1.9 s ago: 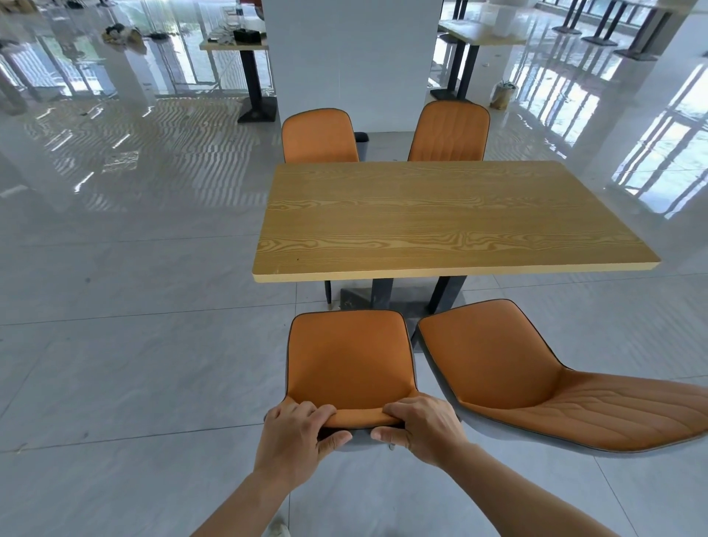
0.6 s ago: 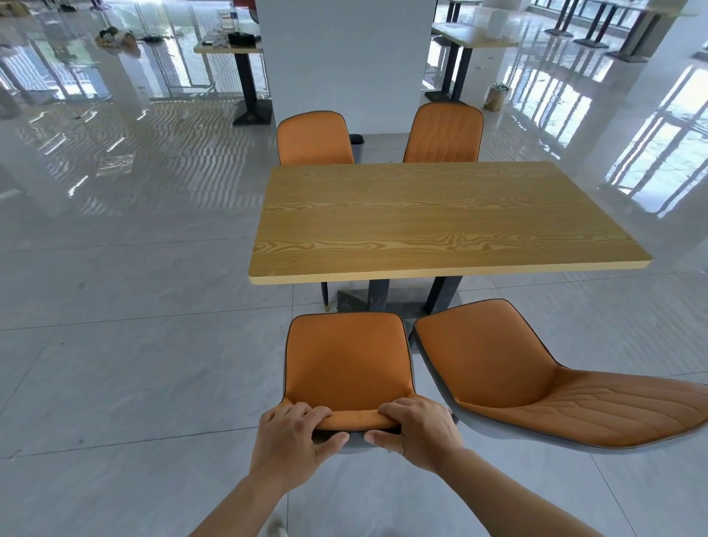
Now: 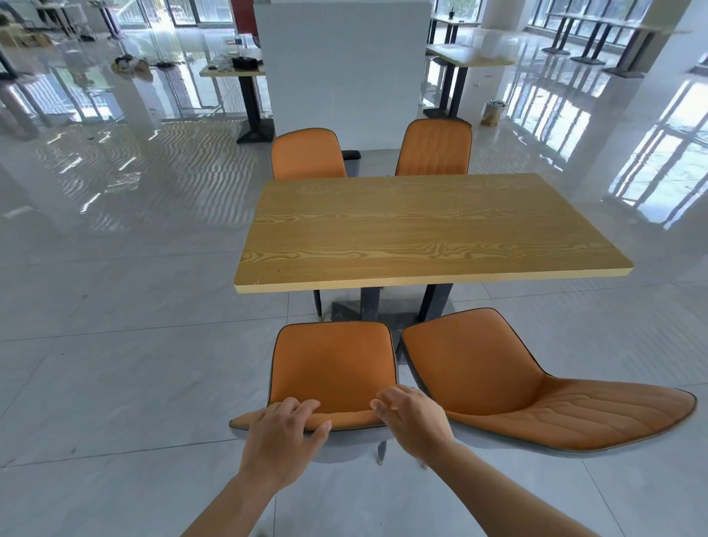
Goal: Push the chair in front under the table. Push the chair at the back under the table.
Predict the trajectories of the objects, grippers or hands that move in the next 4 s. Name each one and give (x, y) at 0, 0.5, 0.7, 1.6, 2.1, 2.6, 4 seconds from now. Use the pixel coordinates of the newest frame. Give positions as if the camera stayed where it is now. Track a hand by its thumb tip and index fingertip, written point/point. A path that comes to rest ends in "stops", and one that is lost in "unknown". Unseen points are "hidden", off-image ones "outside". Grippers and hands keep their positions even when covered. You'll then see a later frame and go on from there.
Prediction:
left hand: (328, 417)/(319, 399) (389, 414)/(384, 390) (429, 418)/(423, 398) (663, 434)/(625, 411) (661, 420)/(609, 408) (638, 409)/(606, 417) (619, 416)/(586, 429)
right hand: (373, 397)/(379, 405) (455, 412)/(452, 405) (501, 426)/(496, 420) (676, 417)/(662, 401) (654, 398)/(632, 397) (641, 394)/(634, 407) (638, 411)/(643, 431)

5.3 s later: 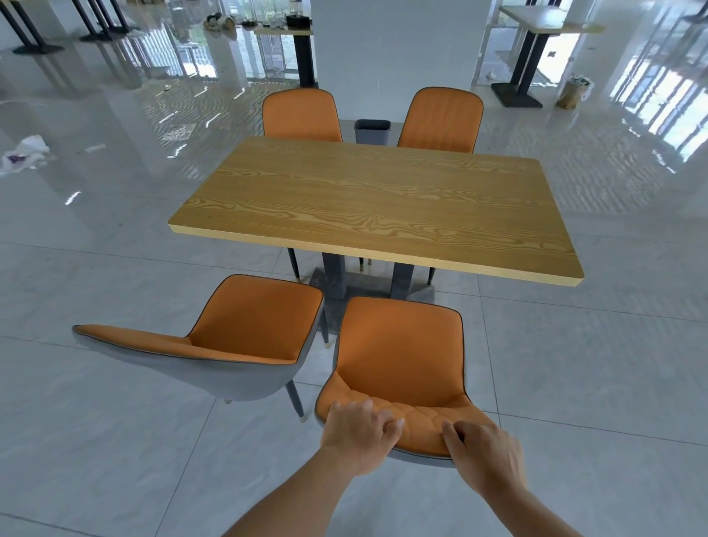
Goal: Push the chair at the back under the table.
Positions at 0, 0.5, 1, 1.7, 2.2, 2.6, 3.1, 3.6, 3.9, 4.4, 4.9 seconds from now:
orange chair with grey back: (400, 379) (398, 379) (399, 380) (400, 380) (400, 377) (400, 377) (399, 377) (399, 375) (399, 374) (403, 364) (403, 364)
left hand: (403, 413)/(386, 418) (402, 414)/(383, 425) (397, 412)/(383, 424) (398, 415)/(385, 425) (392, 404)/(377, 423) (395, 408)/(384, 417) (393, 408)/(380, 417) (391, 405)/(379, 412) (381, 404)/(374, 388) (359, 384)/(354, 360) (352, 386)/(343, 359)
right hand: (447, 420)/(464, 456) (449, 425)/(466, 459) (449, 424)/(465, 460) (449, 426)/(466, 461) (447, 418)/(460, 455) (448, 422)/(464, 456) (449, 422)/(458, 450) (443, 416)/(447, 438) (441, 413)/(452, 436) (445, 395)/(453, 412) (457, 398)/(457, 392)

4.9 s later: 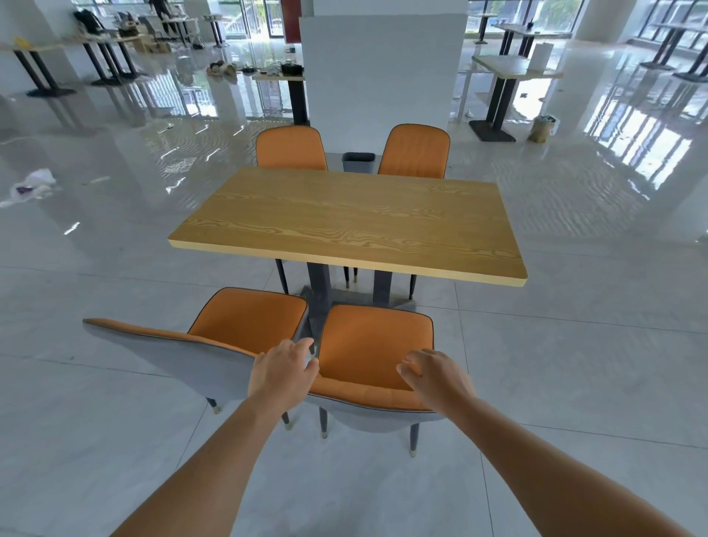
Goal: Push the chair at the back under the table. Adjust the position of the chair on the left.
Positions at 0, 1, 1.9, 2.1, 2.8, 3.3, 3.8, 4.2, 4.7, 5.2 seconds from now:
left hand: (316, 352)/(310, 334) (385, 347)/(382, 318) (593, 305)/(576, 284) (603, 272)/(587, 254) (600, 215)/(588, 205) (594, 187)/(580, 182) (549, 155)/(539, 153) (516, 141)/(504, 139) (485, 122)/(472, 121) (446, 120)/(434, 119)
right hand: (400, 360)/(404, 359) (461, 369)/(467, 352) (669, 321)/(663, 312) (673, 287)/(670, 283) (647, 217)/(643, 216) (630, 186)/(624, 185) (576, 150)/(572, 151) (535, 131)/(529, 133) (496, 115)/(489, 117) (450, 108)/(443, 111)

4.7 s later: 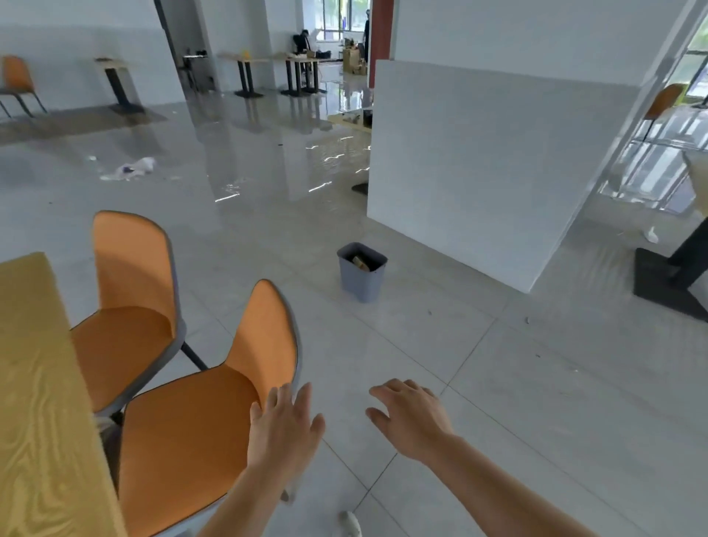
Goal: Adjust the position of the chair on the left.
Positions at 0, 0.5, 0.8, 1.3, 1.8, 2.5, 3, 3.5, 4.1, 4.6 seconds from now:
orange chair with grey back: (210, 410) (210, 410) (210, 410) (238, 377) (233, 383) (229, 386) (241, 381) (240, 372) (235, 376) (230, 382)
left hand: (319, 409)/(307, 380) (311, 323)/(294, 307) (302, 313)/(281, 306) (289, 309)/(274, 317) (275, 318)/(266, 330) (273, 331)/(278, 346) (284, 317)/(293, 330) (277, 297)/(284, 316) (275, 310)/(284, 322) (269, 315)/(278, 327)
right hand: (369, 404)/(371, 386) (328, 302)/(327, 297) (311, 289)/(311, 289) (289, 285)/(285, 285) (261, 298)/(265, 302) (260, 301)/(268, 306) (262, 294)/(271, 298) (250, 282)/(258, 285) (247, 286)/(255, 292) (243, 291)/(251, 296)

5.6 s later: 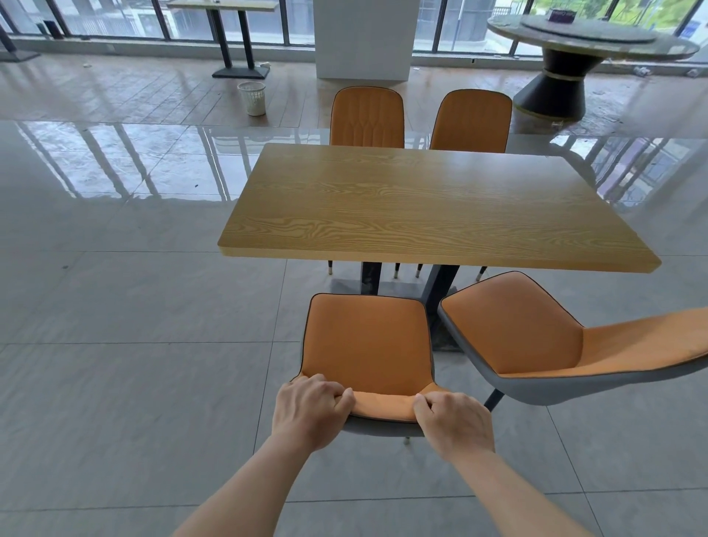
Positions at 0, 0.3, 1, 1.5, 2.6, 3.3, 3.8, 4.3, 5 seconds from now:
left hand: (346, 384)/(339, 403) (350, 384)/(340, 402) (348, 383)/(340, 406) (355, 382)/(344, 409) (349, 379)/(336, 404) (408, 383)/(401, 364) (482, 406)/(466, 365) (559, 346)/(542, 314) (675, 318)/(648, 297)
right hand: (425, 390)/(426, 415) (429, 389)/(435, 416) (431, 390)/(437, 415) (434, 385)/(443, 411) (430, 381)/(432, 404) (460, 379)/(459, 368) (578, 407)/(569, 384) (666, 342)/(658, 324) outside/(695, 296)

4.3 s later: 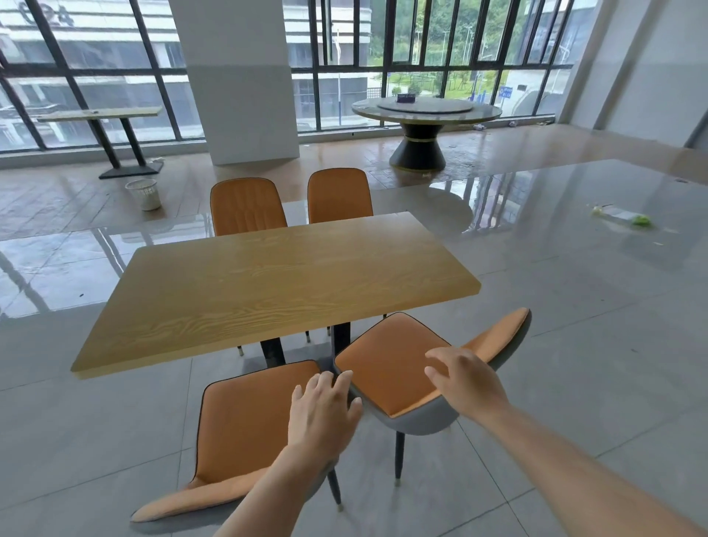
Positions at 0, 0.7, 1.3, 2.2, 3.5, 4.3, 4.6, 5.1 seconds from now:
orange chair with grey back: (426, 371) (429, 364) (422, 363) (433, 381) (433, 387) (428, 383) stops
left hand: (356, 392)/(348, 366) (455, 338)/(440, 325) (488, 341)/(485, 350) (466, 367)/(467, 392) (458, 375)/(464, 401) (449, 373)/(455, 396) (457, 365)/(457, 389) (474, 366)/(463, 392)
right hand: (429, 365)/(428, 350) (482, 317)/(477, 313) (495, 322)/(506, 332) (501, 354)/(519, 373) (501, 360)/(513, 377) (493, 356)/(508, 372) stops

